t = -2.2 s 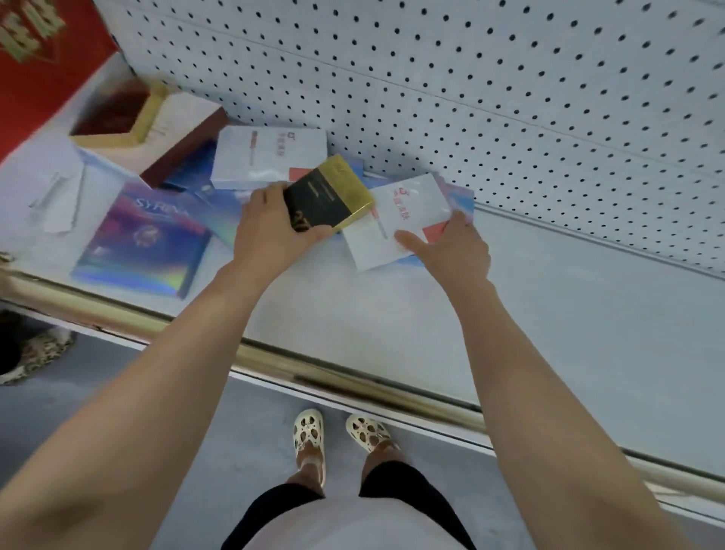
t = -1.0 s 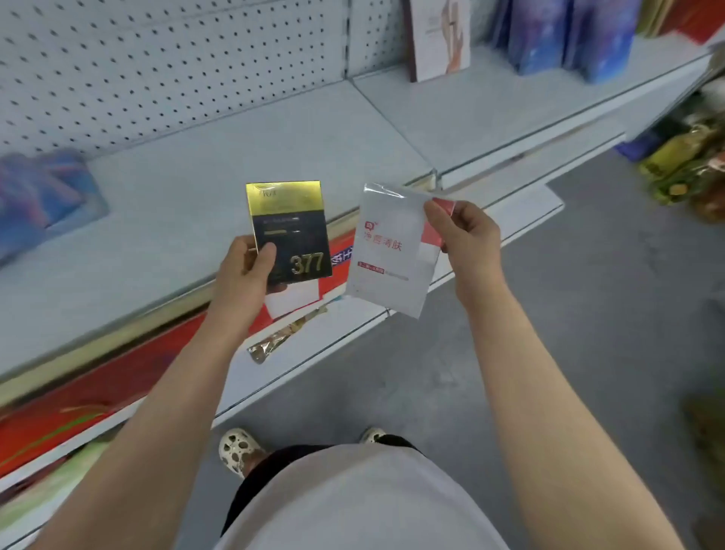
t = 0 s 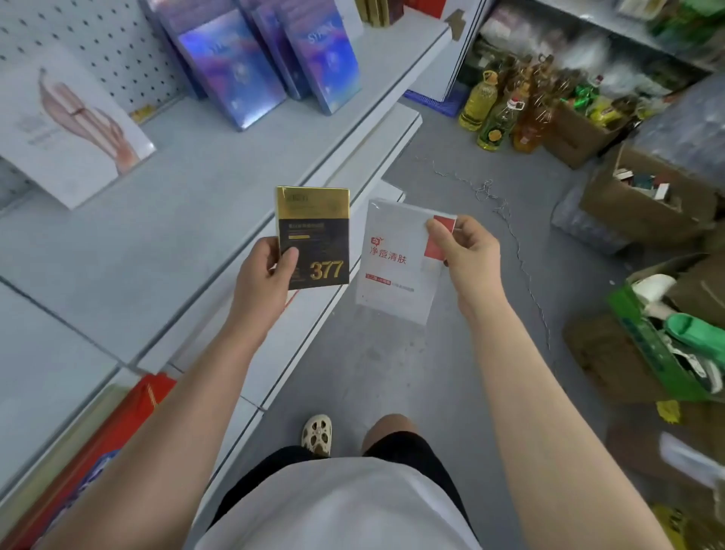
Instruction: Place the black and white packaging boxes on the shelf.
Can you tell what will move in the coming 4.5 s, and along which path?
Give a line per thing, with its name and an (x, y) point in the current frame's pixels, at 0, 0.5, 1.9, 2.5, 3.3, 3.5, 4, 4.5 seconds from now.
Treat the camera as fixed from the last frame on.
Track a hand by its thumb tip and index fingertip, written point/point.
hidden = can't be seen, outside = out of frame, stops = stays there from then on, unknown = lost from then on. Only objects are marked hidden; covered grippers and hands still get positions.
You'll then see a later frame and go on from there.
black and gold 377 box: (313, 236) (401, 119) outside outside outside outside outside hidden
white box with red corner: (403, 261) (444, 150) (344, 6) (336, 18) stops
left hand: (292, 247)/(292, 245) (378, 137)/(380, 136) (387, 13)/(379, 18) (389, 16)/(382, 19) (398, 14)/(387, 6) (397, 13)/(381, 4) (385, 39)/(376, 35) (399, 195)/(389, 188)
right hand: (431, 224)/(431, 228) (470, 106)/(469, 110) outside outside outside outside outside (370, 129)/(355, 142)

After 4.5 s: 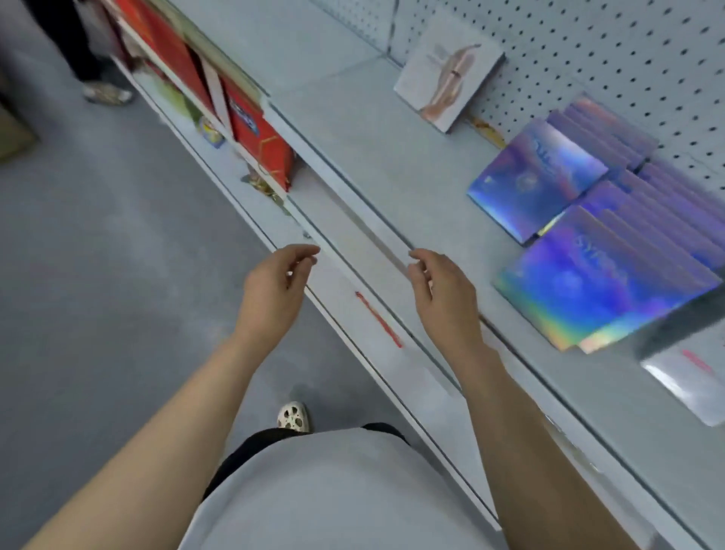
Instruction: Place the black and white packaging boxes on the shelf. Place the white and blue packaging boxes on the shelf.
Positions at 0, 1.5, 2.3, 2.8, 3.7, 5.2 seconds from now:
left hand: (306, 261)/(319, 251) (73, 17)/(81, 20) outside outside outside outside
right hand: (416, 267)/(411, 259) (133, 8)/(140, 15) outside outside outside outside

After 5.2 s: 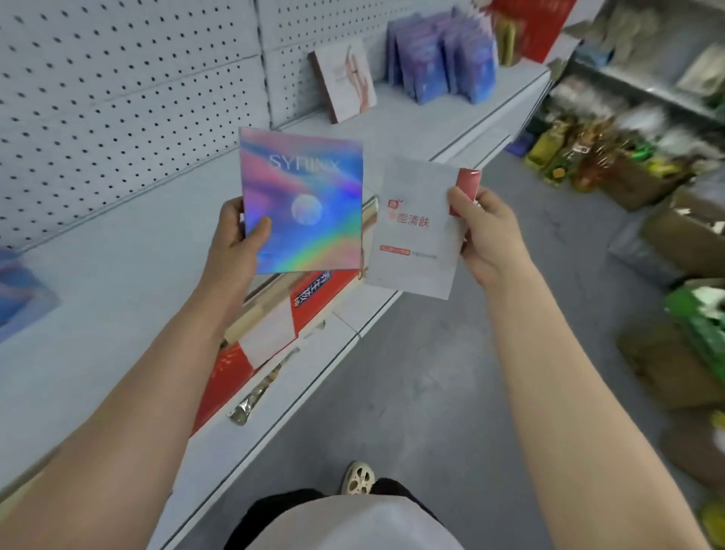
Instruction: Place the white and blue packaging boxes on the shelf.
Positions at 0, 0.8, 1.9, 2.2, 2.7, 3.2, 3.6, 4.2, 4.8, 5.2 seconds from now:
white box with red corner: (421, 227) (547, 119) (533, 39) (508, 37) (496, 45) (494, 45) (494, 45) (494, 45) (494, 45) hidden
iridescent blue SYRINX box: (302, 202) (471, 105) (485, 44) (480, 35) (479, 48) (476, 69) (426, 86) (410, 92) (407, 85) (407, 85)
left hand: (267, 219)/(262, 206) (464, 94)/(461, 88) (500, 32)/(493, 28) (500, 21)/(496, 17) (506, 40)/(502, 35) (507, 56)/(497, 56) (456, 87)/(443, 82) (442, 89)/(420, 85) (449, 95)/(438, 89) (499, 178)/(494, 170)
right hand: (448, 193)/(448, 192) (569, 100)/(565, 106) (539, 23)/(539, 21) (510, 23)/(509, 18) (495, 29)/(497, 19) (505, 22)/(501, 18) (460, 38)/(450, 34) (433, 46)/(425, 41) (444, 51)/(435, 57) (466, 134)/(461, 141)

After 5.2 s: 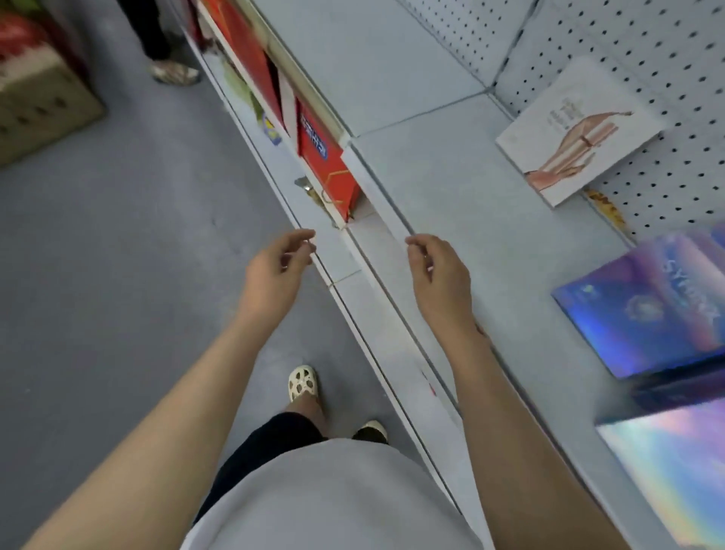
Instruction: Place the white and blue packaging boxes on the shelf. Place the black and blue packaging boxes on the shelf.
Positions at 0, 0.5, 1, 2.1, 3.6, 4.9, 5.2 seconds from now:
left hand: (303, 249)/(313, 235) (170, 190)/(176, 179) (132, 99)/(137, 92) outside outside outside outside
right hand: (417, 247)/(408, 243) (267, 179)/(262, 182) (216, 93)/(216, 101) outside outside outside outside

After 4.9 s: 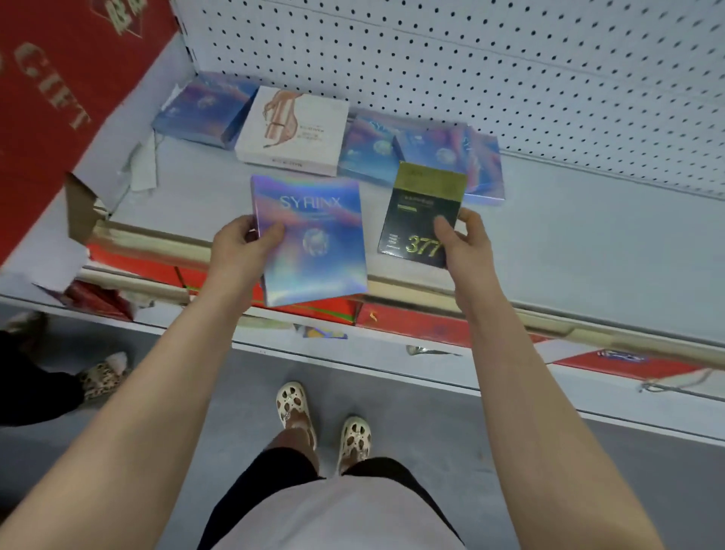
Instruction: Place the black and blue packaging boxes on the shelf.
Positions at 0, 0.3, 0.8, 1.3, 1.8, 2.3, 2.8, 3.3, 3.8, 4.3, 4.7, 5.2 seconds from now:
black and gold 377 box: (421, 214) (516, 271) (719, 450) outside outside outside outside outside outside outside stops
iridescent blue SYRINX box: (309, 239) (391, 267) (574, 346) outside outside outside outside outside outside outside outside outside
left hand: (280, 229)/(280, 226) (365, 246)/(366, 243) (559, 319)/(561, 310) outside outside outside outside outside outside outside outside outside
right hand: (436, 219)/(442, 212) (541, 277)/(540, 276) outside outside outside outside outside outside outside outside outside outside

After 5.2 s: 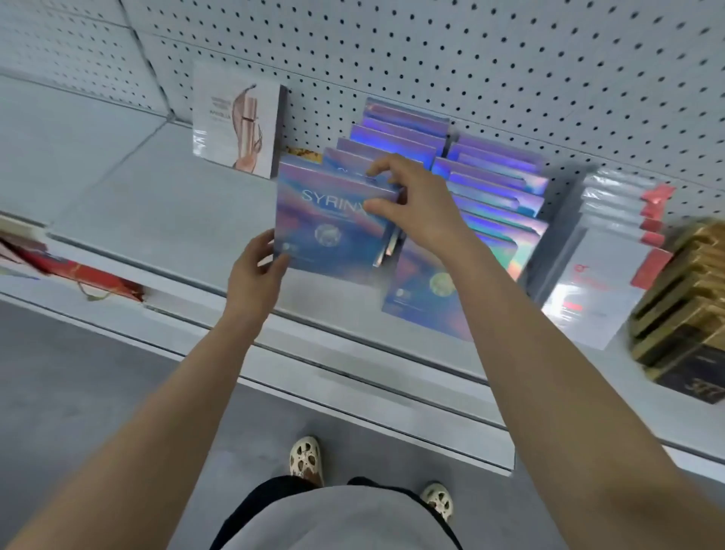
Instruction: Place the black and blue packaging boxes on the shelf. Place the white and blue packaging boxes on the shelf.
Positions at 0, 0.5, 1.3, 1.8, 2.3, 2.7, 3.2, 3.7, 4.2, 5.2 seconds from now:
iridescent blue SYRINX box: (334, 223) (345, 212) (325, 222) (325, 222) hidden hidden hidden hidden hidden hidden
left hand: (285, 255)/(280, 234) (319, 247)/(312, 219) (222, 244)/(228, 226) outside outside outside outside outside outside outside
right hand: (365, 206)/(370, 182) (373, 189)/(385, 172) (312, 200)/(312, 189) (99, 308)/(95, 303) outside outside outside outside outside outside

